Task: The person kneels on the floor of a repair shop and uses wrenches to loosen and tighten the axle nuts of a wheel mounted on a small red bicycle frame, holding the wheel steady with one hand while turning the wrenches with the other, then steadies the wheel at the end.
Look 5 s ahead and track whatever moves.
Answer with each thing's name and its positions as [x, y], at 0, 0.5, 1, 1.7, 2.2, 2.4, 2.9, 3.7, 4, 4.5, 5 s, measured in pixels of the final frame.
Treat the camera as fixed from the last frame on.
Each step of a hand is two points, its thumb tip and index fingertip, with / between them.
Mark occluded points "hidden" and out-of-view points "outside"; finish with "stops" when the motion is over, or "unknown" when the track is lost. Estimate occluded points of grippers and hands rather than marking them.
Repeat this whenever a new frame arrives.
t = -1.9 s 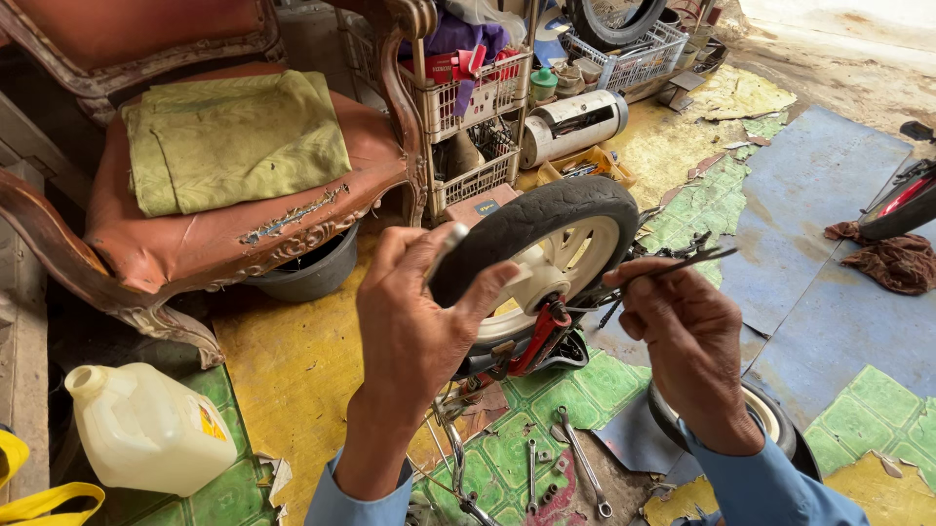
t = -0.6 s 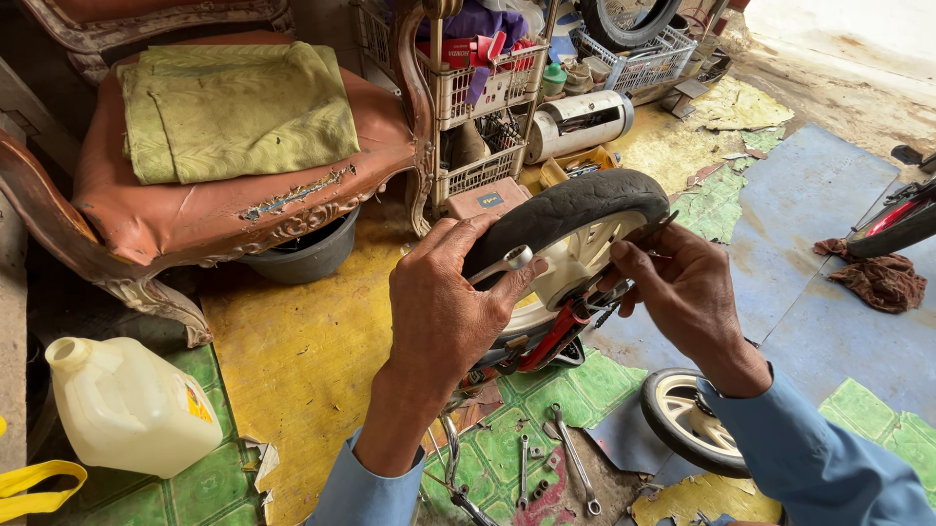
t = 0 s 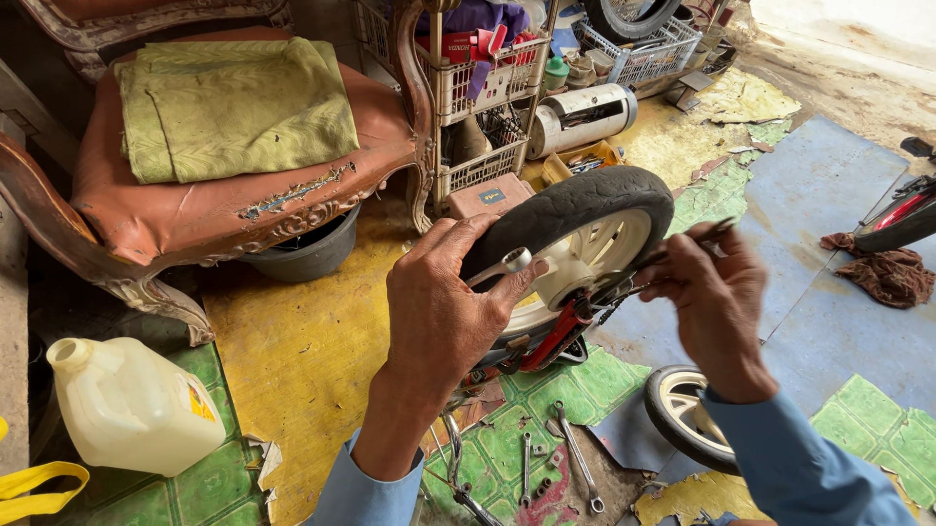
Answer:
small red bicycle with cream wheel: [573, 260] [574, 261] [574, 263] [574, 261] [576, 260] [577, 260] [574, 262] [589, 263] [595, 262] [599, 257] [600, 256]
shiny silver combination wrench: [484, 273] [489, 273] [490, 270] [487, 268] [488, 268] [489, 268] [519, 259] [543, 263] [540, 263] [536, 275] [542, 265]
dark metal wrench: [670, 256] [646, 258] [629, 257] [645, 271] [668, 266] [634, 267] [609, 263] [675, 256] [681, 260] [739, 251] [659, 264]
left hand: [540, 268]/[504, 221] [538, 269]/[506, 216] [543, 267]/[507, 223] [541, 267]/[507, 224] [543, 267]/[509, 219] [546, 267]/[510, 221] [557, 260]/[519, 226] [577, 266]/[535, 221] [572, 267]/[530, 226] [577, 275]/[535, 235] [575, 267]/[535, 227]
right hand: [680, 239]/[684, 237] [631, 257]/[646, 244] [617, 257]/[634, 243] [648, 262]/[640, 263] [662, 261]/[679, 251] [602, 274]/[627, 258] [587, 274]/[603, 256] [687, 242]/[691, 231] [699, 254]/[684, 252] [756, 244]/[763, 235] [638, 271]/[656, 248]

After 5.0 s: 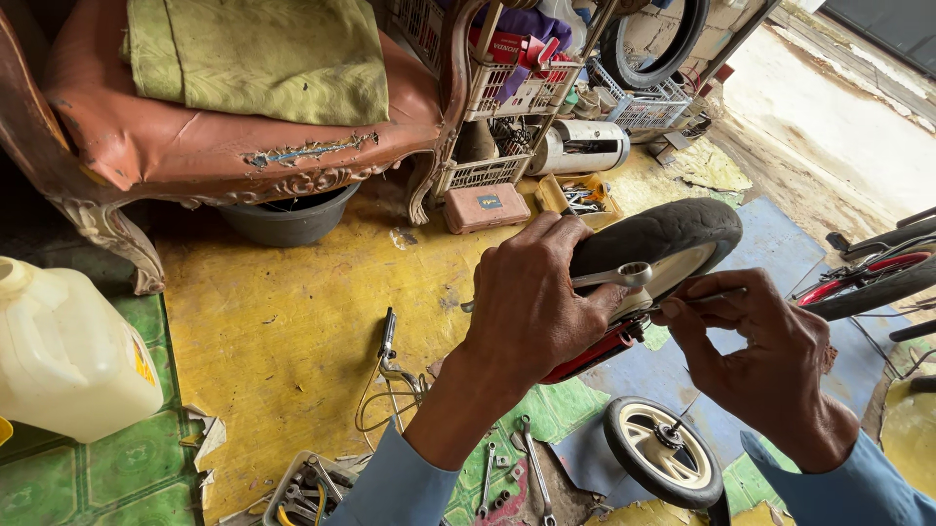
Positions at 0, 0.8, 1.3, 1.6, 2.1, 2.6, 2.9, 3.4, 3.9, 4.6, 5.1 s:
dark metal wrench: [695, 301] [701, 284] [681, 285] [693, 286] [691, 294] [694, 296] [692, 280] [697, 281] [697, 280] [717, 278] [701, 286]
right hand: [671, 303]/[695, 286] [691, 281]/[698, 269] [651, 301]/[669, 281] [669, 302]/[690, 281] [709, 280]/[710, 272] [671, 300]/[686, 284] [673, 285]/[687, 272] [689, 279]/[696, 270] [677, 286]/[692, 274] [704, 283]/[715, 275] [704, 275]/[711, 270]

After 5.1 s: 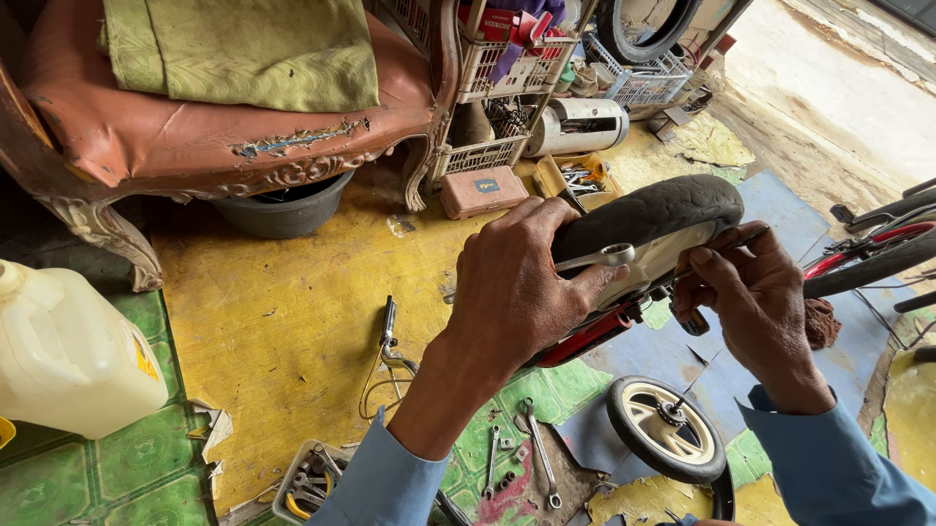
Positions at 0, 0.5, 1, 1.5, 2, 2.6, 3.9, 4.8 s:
small red bicycle with cream wheel: [643, 263] [642, 263] [645, 262] [645, 262] [646, 262] [643, 262] [606, 269] [531, 268]
shiny silver combination wrench: [573, 263] [567, 265] [572, 265] [571, 266] [578, 271] [567, 267] [513, 258] [508, 348]
dark metal wrench: [702, 264] [702, 261] [711, 263] [699, 265] [694, 265] [697, 267] [646, 265] [617, 272]
left hand: [617, 268]/[577, 230] [614, 271]/[578, 231] [617, 276]/[578, 234] [613, 273]/[577, 231] [616, 277]/[578, 236] [610, 279]/[570, 241] [572, 265]/[538, 224] [529, 340]/[519, 324]
right hand: [704, 253]/[712, 248] [693, 259]/[704, 253] [693, 268]/[705, 259] [698, 255]/[709, 254] [702, 255]/[708, 253] [700, 260]/[707, 255] [655, 252]/[655, 249] [610, 260]/[642, 236]

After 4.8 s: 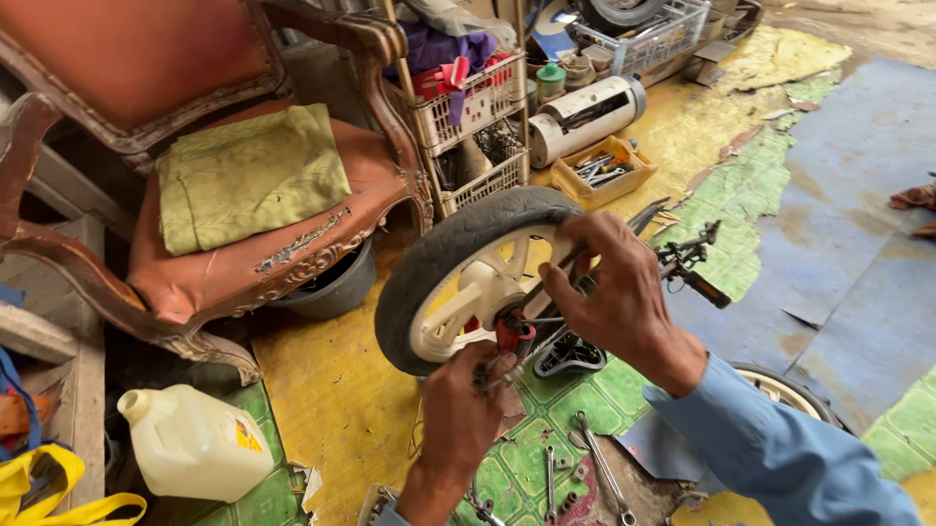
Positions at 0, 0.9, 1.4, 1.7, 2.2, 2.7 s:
small red bicycle with cream wheel: [494, 292] [505, 312] [506, 302] [503, 299] [502, 277] [504, 282]
shiny silver combination wrench: [490, 373] [512, 403] [473, 391] [442, 381] [465, 372] [477, 374]
dark metal wrench: [553, 278] [573, 314] [596, 294] [580, 305] [617, 314] [672, 306]
left hand: [508, 361]/[498, 347] [518, 364]/[510, 364] [481, 356]/[439, 334] [476, 338]/[430, 292] [492, 333]/[454, 281] [502, 336]/[467, 284]
right hand: [545, 268]/[564, 236] [595, 324]/[588, 308] [637, 321]/[603, 306] [620, 332]/[614, 319] [664, 329]/[659, 324] [735, 303]/[684, 296]

